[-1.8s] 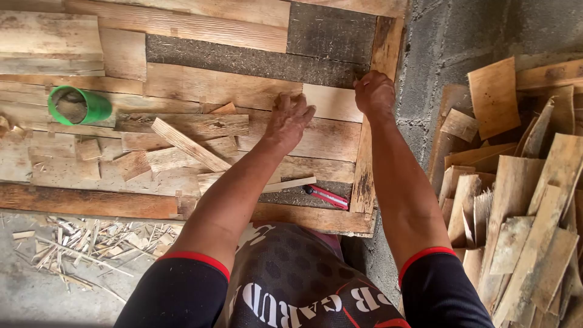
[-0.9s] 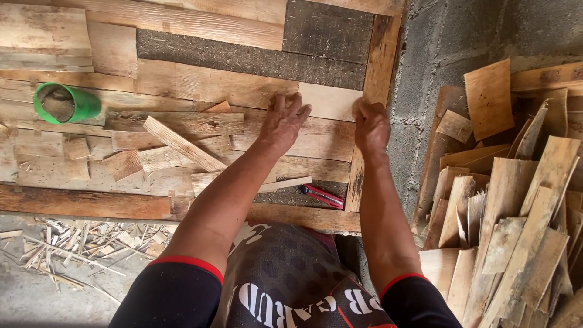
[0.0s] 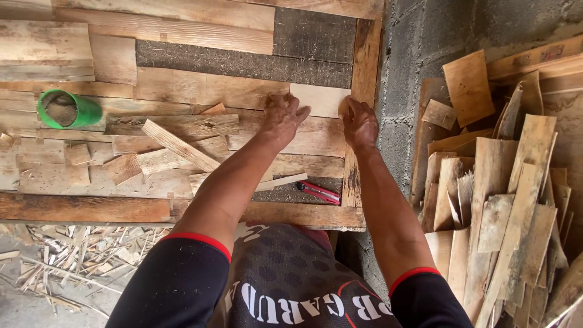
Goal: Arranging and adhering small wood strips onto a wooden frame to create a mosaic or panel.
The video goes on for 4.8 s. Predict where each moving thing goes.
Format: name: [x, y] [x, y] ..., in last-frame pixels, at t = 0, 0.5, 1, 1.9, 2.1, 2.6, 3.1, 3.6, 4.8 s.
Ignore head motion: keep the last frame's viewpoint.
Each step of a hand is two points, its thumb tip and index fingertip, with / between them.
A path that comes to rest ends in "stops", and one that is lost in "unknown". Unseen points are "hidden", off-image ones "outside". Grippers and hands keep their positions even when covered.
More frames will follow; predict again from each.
small brown paper tape strip: hidden hidden hidden hidden hidden hidden hidden [36, 170] [54, 136]
left hand: [285, 117]/[307, 106] [280, 113]/[303, 106] [304, 110]/[304, 110] [199, 198]/[193, 200] [146, 190]/[140, 197] [14, 173]/[12, 167] [27, 149]/[28, 149] [22, 161]/[26, 161] [35, 138]/[36, 135]
right hand: [345, 114]/[350, 98] [332, 166]/[332, 162] [316, 188]/[320, 183] [311, 190]/[316, 180] [278, 196]/[283, 187] [192, 216]/[193, 204] [166, 210]/[167, 197] [74, 190]/[79, 184] [65, 134]/[67, 128]

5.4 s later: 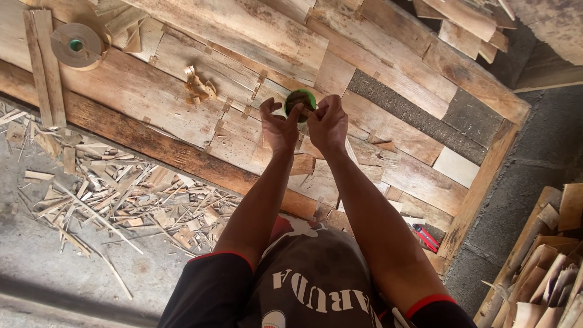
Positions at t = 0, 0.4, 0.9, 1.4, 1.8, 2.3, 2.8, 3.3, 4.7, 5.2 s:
small brown paper tape strip: [305, 111] [305, 112] [304, 110] [303, 113] [308, 126] [371, 158] [449, 195] [473, 193] [460, 180] [455, 178]
left hand: [302, 105]/[273, 99] [294, 106]/[283, 96] [297, 106]/[289, 94] [297, 109]/[290, 98] [299, 125]/[292, 116] [369, 156]/[368, 155] [432, 204]/[434, 194] [445, 198]/[452, 191] [448, 186]/[461, 181] [443, 186]/[458, 181]
right hand: [314, 112]/[323, 105] [315, 113]/[325, 103] [313, 107]/[325, 99] [307, 109]/[316, 110] [321, 125]/[323, 121] [377, 158]/[373, 160] [454, 195]/[452, 195] [482, 193]/[475, 193] [464, 182]/[464, 181] [457, 178]/[462, 178]

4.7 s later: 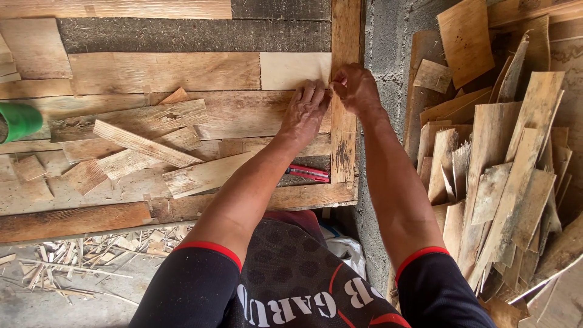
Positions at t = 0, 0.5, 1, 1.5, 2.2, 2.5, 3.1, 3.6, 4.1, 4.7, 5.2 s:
left hand: [312, 106]/[327, 89] [308, 108]/[326, 90] [304, 112]/[327, 89] [310, 103]/[326, 86] [311, 102]/[322, 90] [309, 103]/[323, 89] [262, 154]/[258, 144] [25, 205]/[26, 202] outside outside [8, 200]/outside
right hand: [337, 85]/[337, 84] [330, 82]/[339, 77] [325, 85]/[340, 80] [325, 91]/[340, 74] [325, 80]/[343, 74] [328, 96]/[341, 72] [345, 115]/[355, 100] [230, 167]/[227, 154] [167, 178]/[164, 167] [123, 179]/[118, 169] [42, 175]/[48, 180]

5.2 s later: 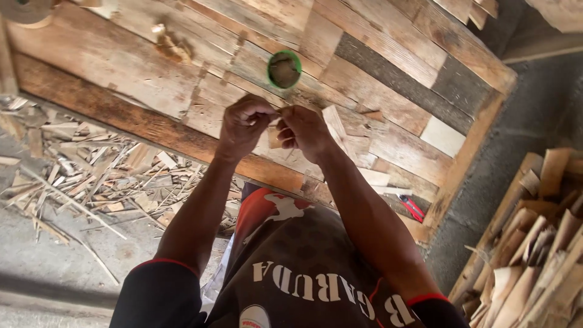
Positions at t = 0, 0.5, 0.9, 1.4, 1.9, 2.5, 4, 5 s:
small brown paper tape strip: [278, 113] [283, 89] [280, 80] [278, 79] [284, 76] [291, 81] [282, 82] [322, 119]
left hand: [273, 116]/[273, 114] [285, 90]/[281, 81] [278, 75]/[279, 72] [273, 76]/[269, 64] [283, 73]/[260, 68] [277, 71]/[254, 68] [276, 78]/[270, 69] [315, 117]/[316, 115]
right hand: [287, 112]/[277, 116] [286, 90]/[289, 92] [285, 81]/[288, 76] [287, 80]/[287, 77] [288, 77]/[300, 70] [299, 82]/[312, 76] [285, 78]/[297, 78] [330, 118]/[329, 118]

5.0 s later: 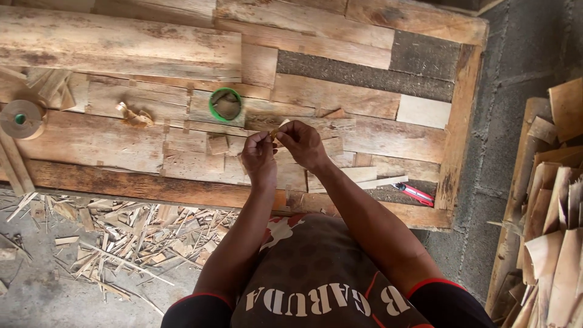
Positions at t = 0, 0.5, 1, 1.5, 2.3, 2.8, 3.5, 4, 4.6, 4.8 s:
small brown paper tape strip: [274, 137] [363, 134] [403, 124] [397, 115] [394, 116] [391, 114] stops
left hand: [268, 137]/[268, 134] [352, 139]/[349, 133] [381, 133]/[389, 118] [374, 134]/[388, 120] [375, 134]/[393, 119] [375, 132]/[391, 117] [378, 132]/[390, 115] [378, 131]/[389, 115] [381, 132]/[388, 117] [383, 130]/[383, 115]
right hand: [280, 134]/[280, 134] [373, 132]/[372, 134] [408, 122]/[409, 124] [400, 113]/[401, 115] [394, 116]/[396, 115] [394, 113]/[396, 112] [389, 113]/[396, 113] stops

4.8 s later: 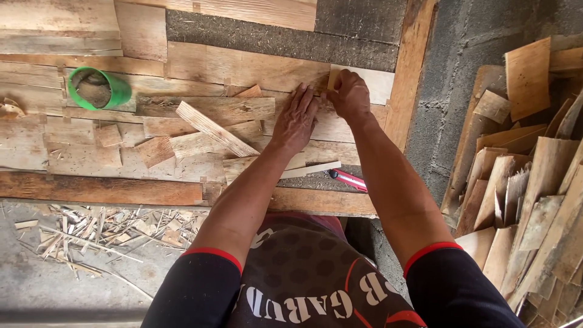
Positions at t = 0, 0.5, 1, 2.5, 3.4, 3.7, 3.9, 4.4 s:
small brown paper tape strip: hidden hidden hidden hidden hidden [11, 133] [13, 132] [43, 142]
left hand: [314, 119]/[314, 100] [313, 121]/[311, 102] [316, 123]/[313, 97] [95, 174]/[96, 172] [11, 146]/[21, 144] [27, 131]/[25, 131] [17, 133]/[23, 129] [26, 158]/[38, 158]
right hand: [322, 96]/[336, 90] [326, 108]/[335, 95] [352, 121]/[351, 119] [209, 214]/[200, 203] [201, 212]/[202, 200] [197, 211]/[199, 199] [199, 208]/[200, 197] [155, 195]/[155, 183]

